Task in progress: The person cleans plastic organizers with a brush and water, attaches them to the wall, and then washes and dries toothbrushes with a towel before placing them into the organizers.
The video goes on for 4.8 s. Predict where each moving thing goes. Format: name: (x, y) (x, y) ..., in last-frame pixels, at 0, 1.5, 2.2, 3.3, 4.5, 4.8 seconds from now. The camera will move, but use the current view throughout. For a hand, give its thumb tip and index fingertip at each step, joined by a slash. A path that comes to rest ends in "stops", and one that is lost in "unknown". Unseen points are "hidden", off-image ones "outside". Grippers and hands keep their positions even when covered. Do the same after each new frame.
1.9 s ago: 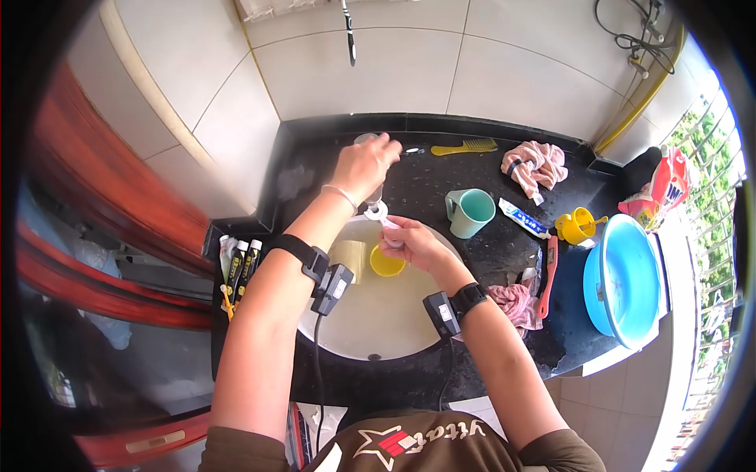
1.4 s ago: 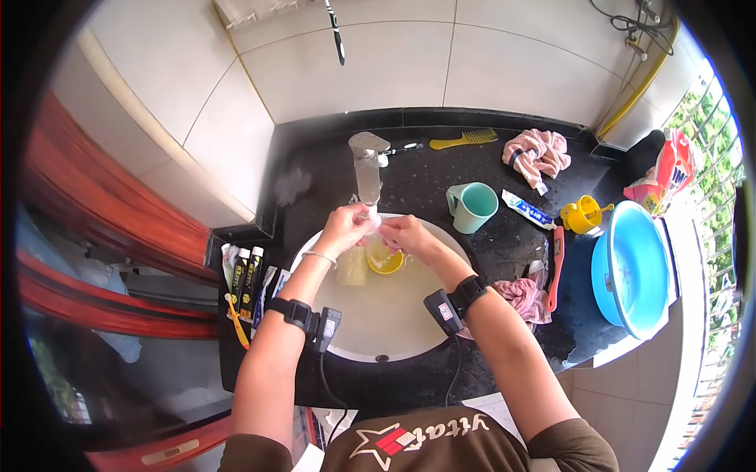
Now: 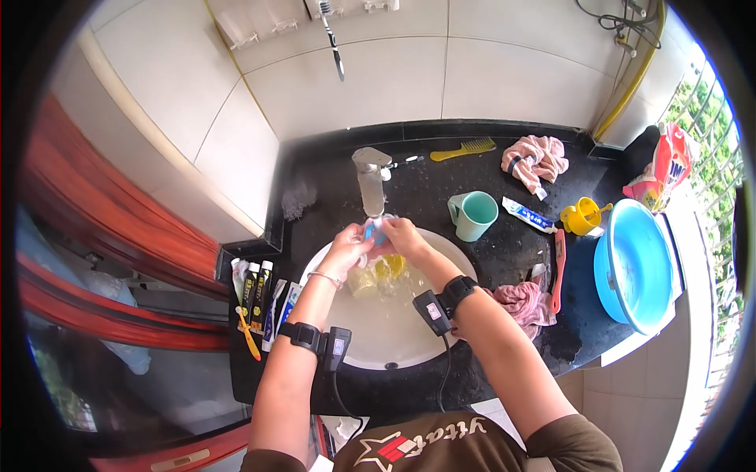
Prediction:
pink U-shaped toothbrush: (384, 227) (353, 179) (304, 155) (230, 55) hidden hidden
blue U-shaped toothbrush: (372, 232) (307, 194) (295, 156) (222, 58) (230, 57) (231, 54)
left hand: (373, 236)/(372, 232) (300, 191)/(311, 190) (293, 151)/(297, 147) (228, 56)/(225, 55) (232, 63)/(224, 65) (236, 59)/(228, 62)
right hand: (379, 217)/(373, 232) (357, 199)/(355, 193) (329, 180)/(329, 167) (498, 335)/(492, 317) (485, 352)/(483, 329) (482, 351)/(481, 328)

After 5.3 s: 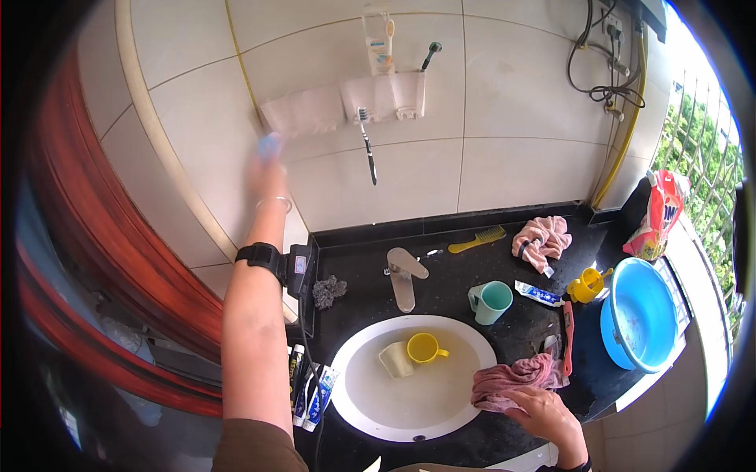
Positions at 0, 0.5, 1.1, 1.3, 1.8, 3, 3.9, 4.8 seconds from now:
pink U-shaped toothbrush: hidden (276, 146) (278, 141) (282, 153) (289, 157) (301, 156) (299, 148) (298, 146)
blue U-shaped toothbrush: (268, 149) (265, 148) (264, 140) (267, 151) (274, 156) (284, 154) stops
left hand: (275, 149)/(273, 151) (272, 146)/(269, 145) (273, 149)/(273, 139) (281, 160)/(280, 148) (287, 165)/(285, 158) (299, 161)/(294, 156) (301, 156)/(290, 151) (301, 152)/(290, 151)

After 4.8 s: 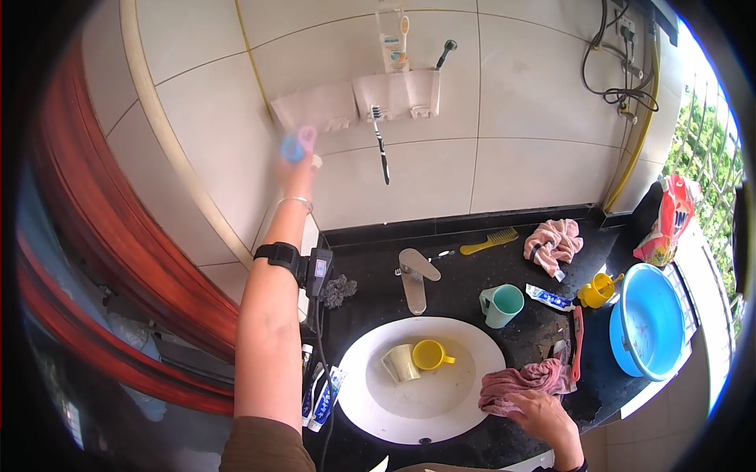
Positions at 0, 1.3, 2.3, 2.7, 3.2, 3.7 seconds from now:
pink U-shaped toothbrush: (310, 144) (310, 149) (312, 144) (308, 139) (290, 149) (299, 148)
blue U-shaped toothbrush: (292, 151) (294, 161) (294, 158) (298, 148) (272, 162) (277, 157)
left hand: (312, 150)/(301, 149) (313, 155)/(306, 155) (314, 150)/(303, 155) (313, 152)/(301, 151) (291, 156)/(280, 156) (298, 152)/(287, 150)

